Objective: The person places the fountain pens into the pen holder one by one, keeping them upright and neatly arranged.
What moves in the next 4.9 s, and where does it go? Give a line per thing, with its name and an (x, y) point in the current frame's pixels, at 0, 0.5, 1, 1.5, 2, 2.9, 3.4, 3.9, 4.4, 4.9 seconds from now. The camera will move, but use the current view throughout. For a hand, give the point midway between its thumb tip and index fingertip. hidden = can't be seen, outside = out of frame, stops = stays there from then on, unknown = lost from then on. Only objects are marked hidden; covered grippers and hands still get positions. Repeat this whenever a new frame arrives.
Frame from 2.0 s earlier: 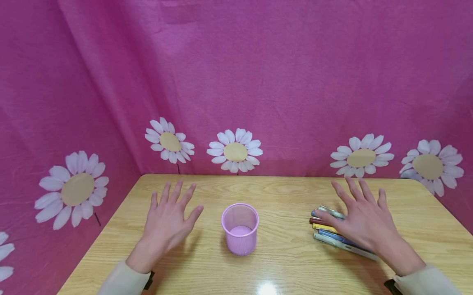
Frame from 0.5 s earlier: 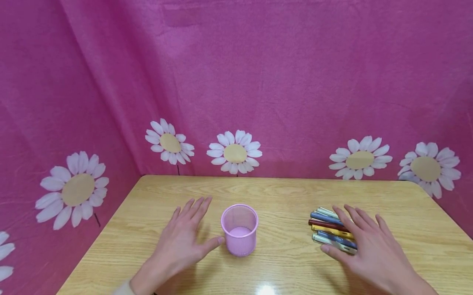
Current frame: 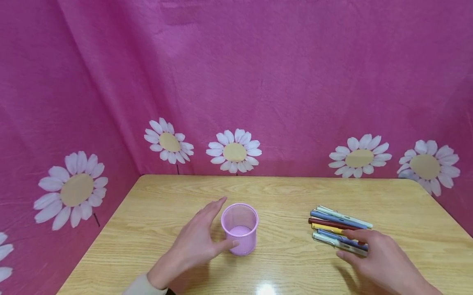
pale green fountain pen: (343, 246) (340, 244) (335, 248) (337, 251) (335, 254) (324, 257) (320, 258) (317, 257) stops
right hand: (335, 240) (339, 243) (337, 245) (334, 248) (330, 249) (316, 250) (312, 252) (307, 252) (307, 253) (305, 250)

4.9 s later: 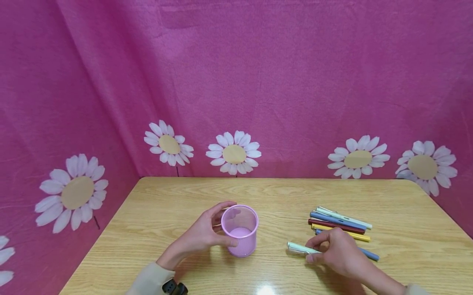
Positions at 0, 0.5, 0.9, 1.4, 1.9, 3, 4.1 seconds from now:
pale green fountain pen: (316, 252) (308, 240) (303, 229) (295, 219) (281, 205) (255, 194) (243, 206)
right hand: (305, 251) (301, 238) (296, 227) (287, 215) (275, 201) (254, 189) (245, 201)

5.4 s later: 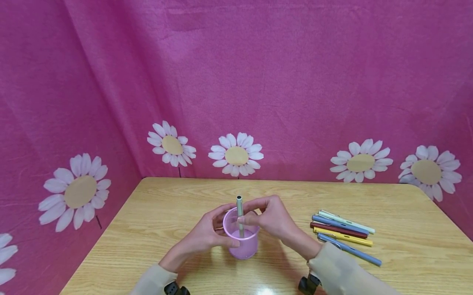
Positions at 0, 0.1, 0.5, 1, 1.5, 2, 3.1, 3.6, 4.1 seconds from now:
pale green fountain pen: (241, 217) (241, 218) (239, 221) (237, 229) stops
right hand: (241, 212) (241, 213) (239, 216) (258, 213) (291, 220) (317, 229) (341, 243) (341, 244) (338, 248)

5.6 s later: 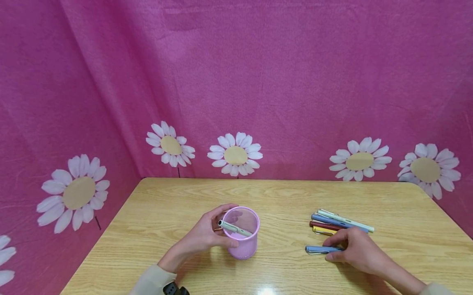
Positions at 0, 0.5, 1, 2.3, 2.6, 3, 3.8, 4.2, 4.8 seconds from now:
blue fountain pen: (336, 250) (333, 249) (325, 247) (301, 240) (296, 234) (287, 223) (265, 203) (253, 196) (244, 198)
right hand: (323, 248) (319, 249) (313, 244) (294, 236) (290, 230) (280, 217) (262, 199) (250, 193) (244, 194)

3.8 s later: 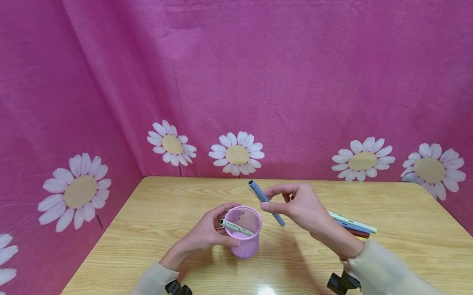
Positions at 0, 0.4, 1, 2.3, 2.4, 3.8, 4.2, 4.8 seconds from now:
blue fountain pen: (267, 203) (254, 196) (246, 198) (244, 211) (243, 212) (238, 224) stops
right hand: (263, 199) (252, 193) (245, 194) (243, 206) (242, 207) (305, 222) (327, 230) (339, 236)

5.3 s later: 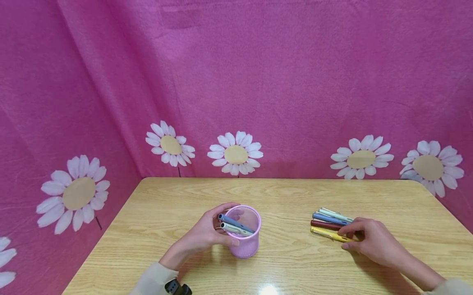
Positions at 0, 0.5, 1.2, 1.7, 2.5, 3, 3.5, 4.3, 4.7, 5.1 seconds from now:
yellow fountain pen: (341, 238) (338, 240) (334, 242) (329, 242) (327, 242) (324, 241) (320, 238) (315, 233) (311, 227) (305, 223)
right hand: (338, 237) (333, 239) (325, 240) (317, 240) (312, 241) (310, 240) (307, 236) (304, 230) (300, 225) (296, 218)

